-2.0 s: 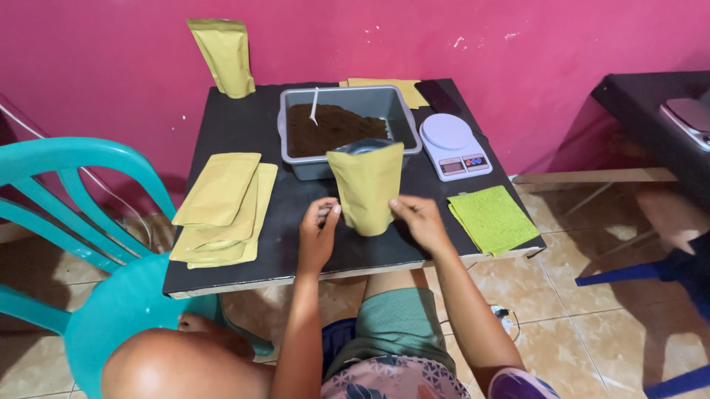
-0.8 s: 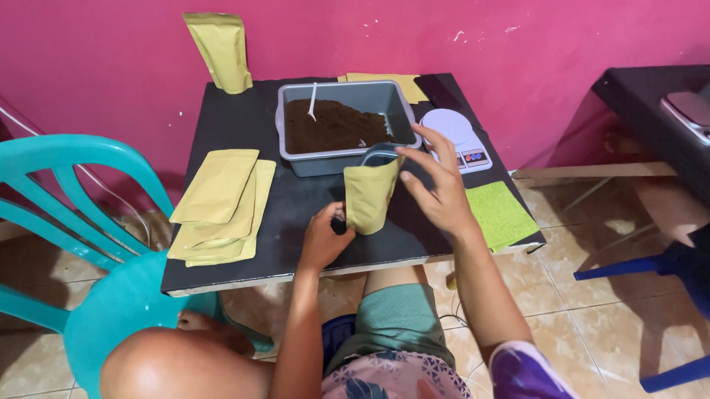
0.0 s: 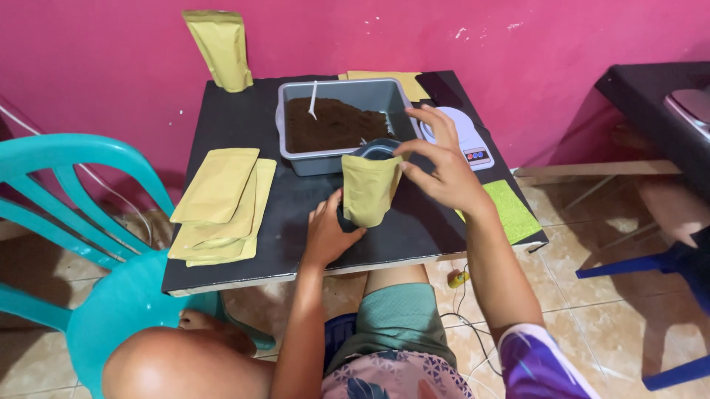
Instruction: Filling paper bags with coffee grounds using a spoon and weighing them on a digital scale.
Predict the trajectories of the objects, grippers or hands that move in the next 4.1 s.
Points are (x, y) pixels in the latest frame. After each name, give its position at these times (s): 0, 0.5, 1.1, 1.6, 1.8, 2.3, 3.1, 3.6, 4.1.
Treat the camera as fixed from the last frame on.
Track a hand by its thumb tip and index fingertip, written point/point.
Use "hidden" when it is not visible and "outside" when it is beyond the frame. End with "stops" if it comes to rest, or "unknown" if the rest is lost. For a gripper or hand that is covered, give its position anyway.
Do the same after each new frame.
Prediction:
open yellow paper pouch: (369, 186) (370, 186) (367, 186) (367, 186) (377, 158) (376, 187) (365, 190) (404, 140) (370, 189)
left hand: (363, 234)/(344, 192) (379, 230)/(353, 189) (350, 217)/(340, 197) (343, 205)/(342, 205) (337, 205)/(328, 192) (347, 210)/(336, 203) (346, 223)/(338, 195) (339, 220)/(328, 189) (380, 244)/(353, 199)
right hand: (401, 165)/(395, 152) (393, 169)/(402, 162) (389, 209)/(383, 184) (387, 208)/(384, 202) (402, 183)/(399, 181) (400, 210)/(395, 192) (382, 210)/(377, 202) (406, 171)/(398, 182) (408, 224)/(395, 204)

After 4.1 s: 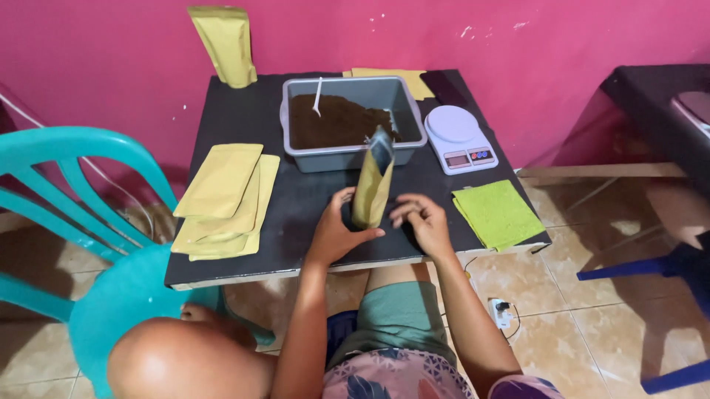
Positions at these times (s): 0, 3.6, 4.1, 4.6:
open yellow paper pouch: (374, 182) (383, 180) (387, 175) (389, 173)
right hand: (411, 217)/(398, 197) (374, 224)/(389, 201) (380, 218)/(392, 200) (385, 213)/(395, 188)

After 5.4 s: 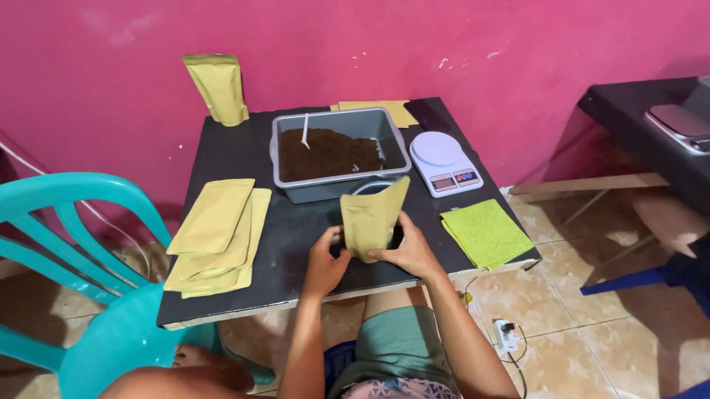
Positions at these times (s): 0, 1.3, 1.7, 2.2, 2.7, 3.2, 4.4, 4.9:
open yellow paper pouch: (371, 218) (360, 198) (360, 198) (360, 198) (360, 198) (358, 201) (449, 119) (452, 118)
left hand: (348, 255)/(351, 229) (355, 237)/(336, 212) (353, 235)/(335, 213) (354, 235)/(335, 213) (353, 235)/(336, 214) (352, 236)/(334, 215) (342, 243)/(338, 222) (344, 241)/(341, 222)
right hand: (369, 258)/(385, 210) (457, 173)/(456, 157) (469, 185)/(462, 171) (445, 180)/(462, 157) (426, 189)/(454, 171) (376, 218)/(375, 201) (487, 138)/(487, 138) (463, 136)/(470, 124)

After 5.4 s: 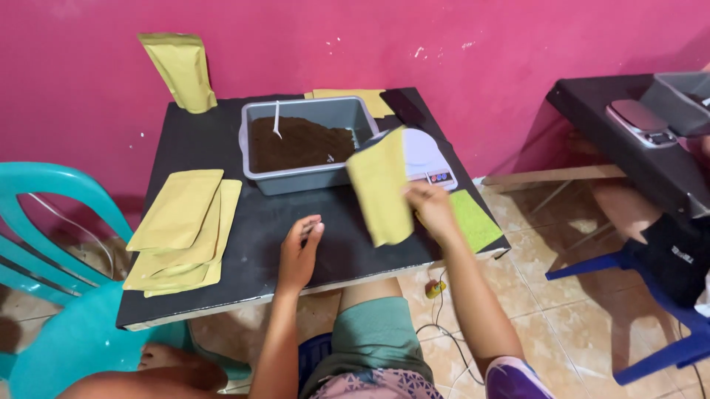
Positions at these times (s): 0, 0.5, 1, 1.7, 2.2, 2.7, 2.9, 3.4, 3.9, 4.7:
open yellow paper pouch: (383, 188) (337, 201) (339, 203) (344, 201) (339, 208) (436, 128) (430, 112) (423, 109) (423, 109) (424, 117)
left hand: (320, 229)/(320, 218) (331, 234)/(310, 215) (333, 237)/(315, 219) (331, 233)/(318, 219) (326, 235)/(315, 222) (318, 244)/(316, 223) (318, 247)/(317, 227) (329, 255)/(328, 242) (325, 331)/(336, 303) (331, 342)/(333, 322)
right hand: (405, 194)/(402, 188) (434, 186)/(439, 172) (423, 186)/(435, 183) (426, 191)/(425, 172) (365, 219)/(357, 209) (450, 141)/(448, 137) (448, 126)/(445, 122) (476, 144)/(480, 138) (480, 148)/(475, 144) (439, 144)/(447, 126)

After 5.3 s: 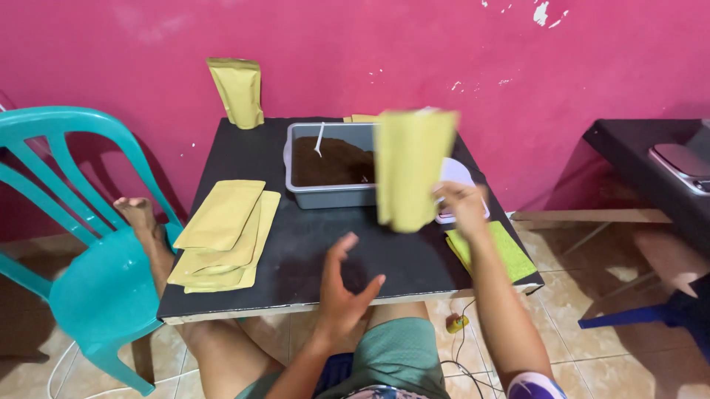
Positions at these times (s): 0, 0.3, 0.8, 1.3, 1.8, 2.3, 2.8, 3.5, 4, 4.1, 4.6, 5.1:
open yellow paper pouch: (412, 170) (318, 226) (301, 222) (309, 222) (318, 220) (311, 221) (336, 217) (339, 220) (338, 221) (338, 222) (339, 223) (318, 229)
white plastic spoon: (319, 140) (319, 140) (319, 140) (332, 158) (389, 160) (362, 181) (392, 151) (397, 137) (388, 146) (379, 154) (369, 165) (377, 159)
gray plastic tub of coffee grounds: (345, 163) (345, 163) (352, 163) (364, 183) stops
left hand: (381, 283)/(353, 244) (362, 258)/(286, 221) (333, 258)/(278, 220) (344, 253)/(287, 219) (352, 255)/(301, 214) (351, 250)/(276, 209) (368, 210)/(314, 161) (370, 207)/(346, 190) (373, 209)/(345, 190) (373, 209)/(344, 191) (371, 209)/(336, 191) (346, 257)/(291, 224)
right hand: (437, 195)/(433, 191) (346, 257)/(338, 249) (362, 205)/(358, 185) (326, 170)/(328, 148) (391, 155)/(391, 155) (364, 174)/(360, 176) (404, 138)/(400, 142) (413, 120)/(409, 124) (403, 128)/(397, 131) (395, 135)/(389, 138) (384, 159)/(377, 160) (385, 154)/(383, 150)

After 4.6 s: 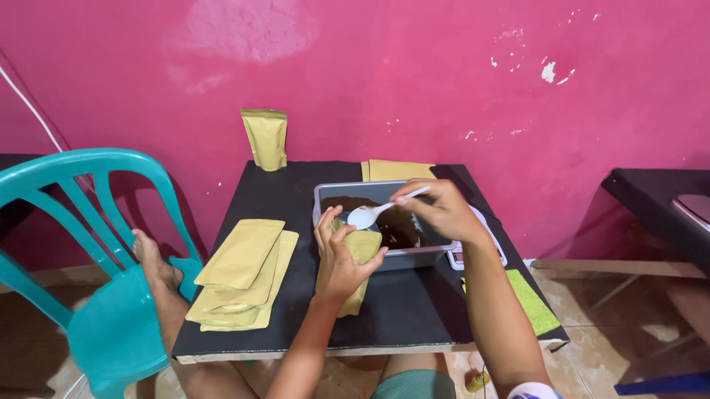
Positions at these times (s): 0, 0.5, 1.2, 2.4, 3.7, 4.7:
open yellow paper pouch: (355, 260) (334, 266) (336, 262) (333, 266) (350, 250) (339, 253)
white plastic spoon: (385, 206) (392, 199) (417, 210) (393, 210) (411, 182) (395, 182)
left hand: (386, 248)/(353, 230) (360, 295)/(308, 260) (359, 296)/(309, 261) (365, 298)/(309, 258) (383, 251)/(333, 216) (369, 263)/(308, 238)
right hand: (400, 201)/(394, 202) (401, 195)/(399, 191) (423, 205)/(422, 207) (407, 201)/(404, 201) (429, 173)/(426, 174) (407, 180)/(404, 178)

